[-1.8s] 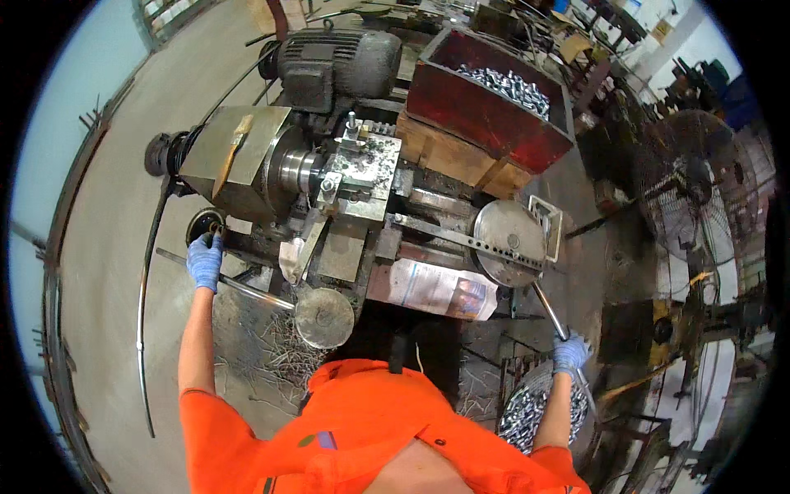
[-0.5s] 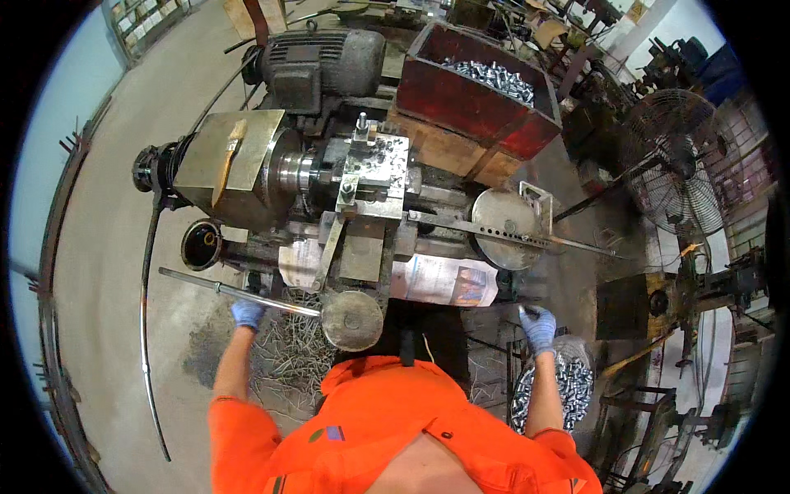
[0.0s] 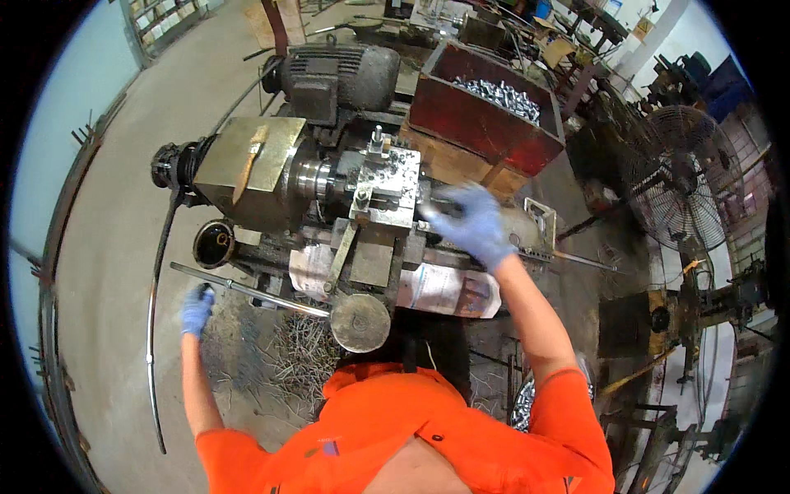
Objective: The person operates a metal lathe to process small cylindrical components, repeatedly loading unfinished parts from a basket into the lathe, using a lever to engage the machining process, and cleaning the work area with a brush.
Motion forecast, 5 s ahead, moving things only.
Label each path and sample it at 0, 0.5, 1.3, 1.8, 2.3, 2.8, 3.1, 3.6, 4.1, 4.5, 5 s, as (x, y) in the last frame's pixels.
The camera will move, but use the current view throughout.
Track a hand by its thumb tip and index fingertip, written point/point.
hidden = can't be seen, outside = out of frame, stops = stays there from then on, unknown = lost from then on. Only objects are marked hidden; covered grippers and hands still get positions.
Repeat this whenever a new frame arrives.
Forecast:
wooden-handled brush: (249, 162) (249, 162) (249, 162) (249, 184) (330, 199) (234, 175) (237, 168) stops
long dark chuck clamping lever: (152, 315) (168, 309) (162, 276) (169, 348) stops
small cylindrical metal part: (338, 184) (402, 142) (513, 83) hidden hidden hidden hidden hidden hidden hidden hidden
small cylindrical metal part: hidden hidden hidden hidden hidden hidden hidden hidden (559, 367) (459, 285) (400, 269)
left hand: (211, 290)/(210, 289) (178, 330)/(174, 345) (185, 277)/(165, 262) (246, 209)/(239, 190) (321, 225)/(319, 213) (228, 198)/(224, 178) (196, 207)/(186, 193) (275, 265)/(271, 271) (273, 260)/(274, 271) (441, 292)/(428, 282) (401, 272)/(393, 286)
right hand: (426, 211)/(439, 200) (310, 213)/(330, 190) (471, 107)/(492, 87) (477, 284)/(486, 271) (493, 294)/(499, 284) (525, 301)/(531, 294) (565, 327)/(571, 328) (538, 385)/(547, 388) (554, 367)/(557, 364) (449, 330)/(457, 299) (397, 306)/(395, 283)

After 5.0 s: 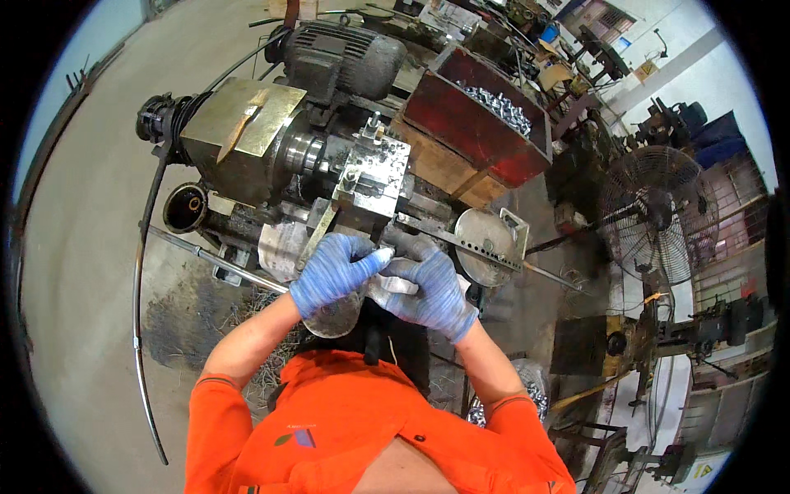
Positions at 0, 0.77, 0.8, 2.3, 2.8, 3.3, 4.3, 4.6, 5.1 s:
straight steel feed lever: (553, 277) (553, 277) (553, 277) (553, 277) (541, 276) (549, 295) (522, 350) (515, 352) (514, 353)
small cylindrical metal part: (388, 252) (328, 164) (328, 164) (327, 162) (327, 162) (327, 162) (327, 162) (327, 162) hidden
left hand: (386, 256)/(374, 270) (123, 283)/(120, 284) (122, 292)/(118, 294) (198, 267)/(194, 268) (204, 265)/(197, 259) (192, 218)/(187, 215) (200, 217)/(192, 217) stops
right hand: (378, 289)/(381, 265) (316, 186)/(342, 164) (315, 185)/(341, 164) (388, 176)/(403, 171) (529, 273)/(539, 269) (532, 294)/(546, 291) (530, 395)/(536, 402) (527, 399)/(533, 403) (525, 402)/(531, 407)

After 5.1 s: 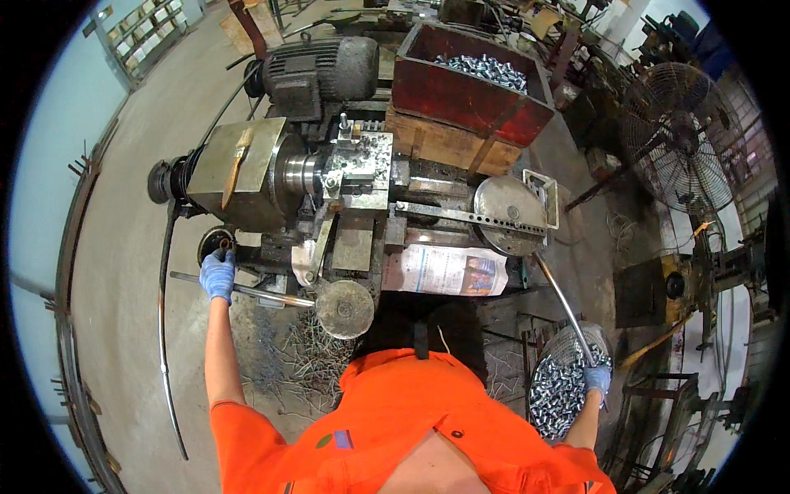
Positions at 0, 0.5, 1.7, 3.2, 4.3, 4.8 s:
straight steel feed lever: (571, 317) (569, 321) (566, 324) (564, 323) (588, 222) (588, 222)
left hand: (230, 252)/(223, 252) (230, 250)/(223, 251) (227, 251)/(221, 250) (225, 254)/(219, 255) (259, 288)/(251, 287) (272, 293)/(263, 294)
right hand: (589, 368)/(596, 373) (584, 372)/(594, 374) (581, 378)/(588, 380) (557, 337)/(578, 333) (541, 304)/(555, 303) (539, 285)/(547, 283)

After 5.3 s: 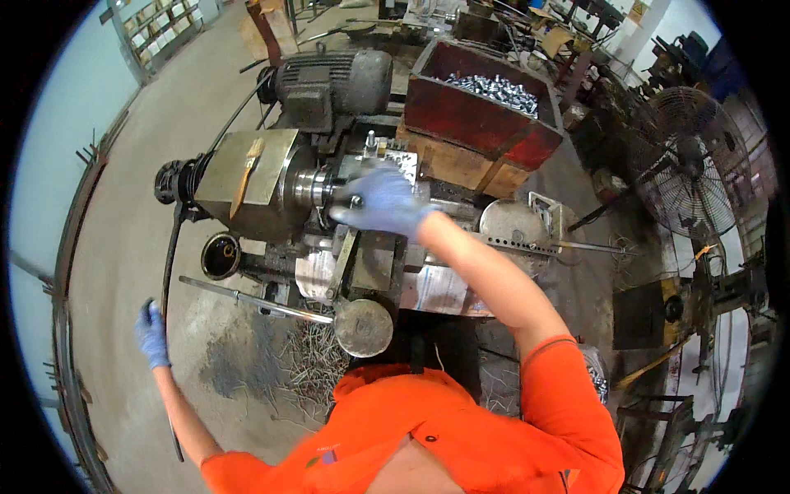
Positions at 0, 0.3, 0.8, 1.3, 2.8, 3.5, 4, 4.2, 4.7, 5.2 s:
long dark chuck clamping lever: (165, 327) (171, 321) (190, 312) (183, 350) stops
small cylindrical metal part: hidden hidden hidden hidden hidden hidden (573, 340) (546, 274) (323, 194) (325, 193)
left hand: (152, 305)/(149, 297) (173, 341)/(175, 354) (198, 331)/(184, 326) (248, 205)/(228, 185) (222, 247)/(217, 241) (271, 280)/(264, 275) (292, 290)/(291, 286) (289, 285)/(287, 278) (162, 342)/(159, 333) (181, 360)/(175, 351)
right hand: (338, 215)/(354, 193) (308, 217)/(332, 201) (325, 199)/(348, 188) (477, 169)/(489, 147) (595, 355)/(595, 359) (554, 356)/(562, 366) (570, 343)/(571, 345) (545, 282)/(546, 272) (317, 225)/(334, 198) (290, 178)/(317, 183)

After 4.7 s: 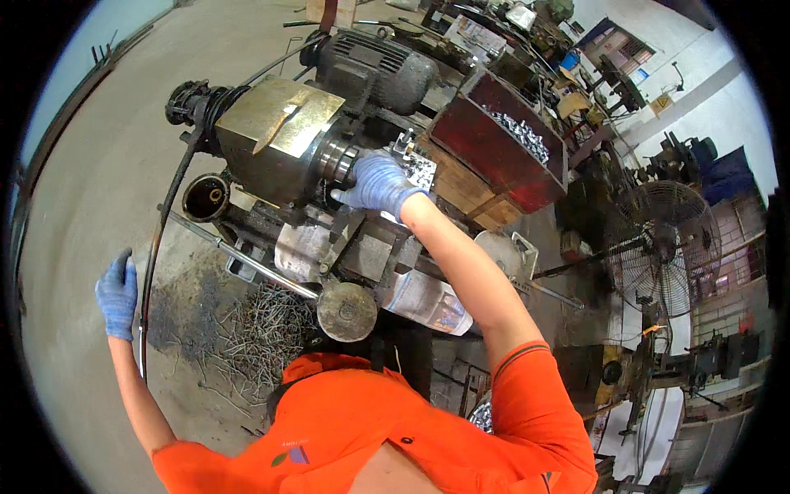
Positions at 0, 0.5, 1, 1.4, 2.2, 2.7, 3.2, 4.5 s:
straight steel feed lever: (558, 296) (558, 296) (558, 296) (558, 296) (557, 301) (537, 352) (525, 380) (520, 375)
long dark chuck clamping lever: (147, 284) (146, 281) (103, 250) (122, 260) stops
left hand: (127, 263)/(126, 252) (140, 290)/(135, 278) (95, 265)/(93, 255) (135, 240)/(129, 230) (193, 237)/(188, 232) (223, 211)/(216, 210) (221, 205)/(215, 203) (221, 205)/(214, 202)
right hand: (337, 198)/(360, 179) (328, 143)/(348, 159) (332, 150)/(349, 161) (414, 161)/(421, 161) (543, 308)/(557, 294) (533, 359)/(543, 362) (527, 419)/(533, 424) (523, 420)/(529, 426)

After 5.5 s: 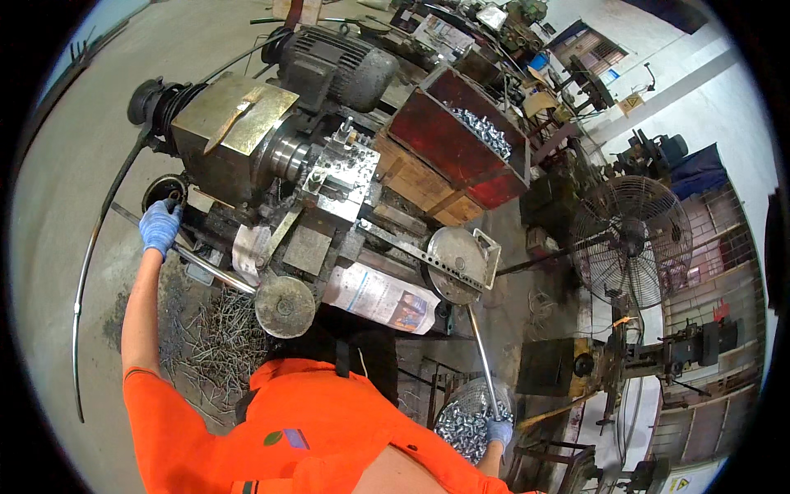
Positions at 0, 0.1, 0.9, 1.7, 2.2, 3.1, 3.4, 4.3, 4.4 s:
straight steel feed lever: (486, 370) (486, 370) (484, 371) (482, 373) (481, 373) (483, 374) (510, 346) (524, 303) (524, 303)
left hand: (177, 207)/(171, 204) (177, 206)/(171, 204) (176, 206)/(169, 204) (175, 206)/(169, 204) (175, 207)/(168, 205) (171, 206)/(165, 204) (174, 210)/(170, 209) (200, 261)/(194, 254) (203, 266)/(190, 266)
right hand: (492, 420)/(501, 425) (492, 420)/(500, 425) (488, 422)/(497, 428) (486, 422)/(495, 428) (484, 425)/(494, 431) (471, 377)/(490, 378) (502, 337)/(513, 340) (462, 353)/(472, 355) (449, 355)/(458, 356)

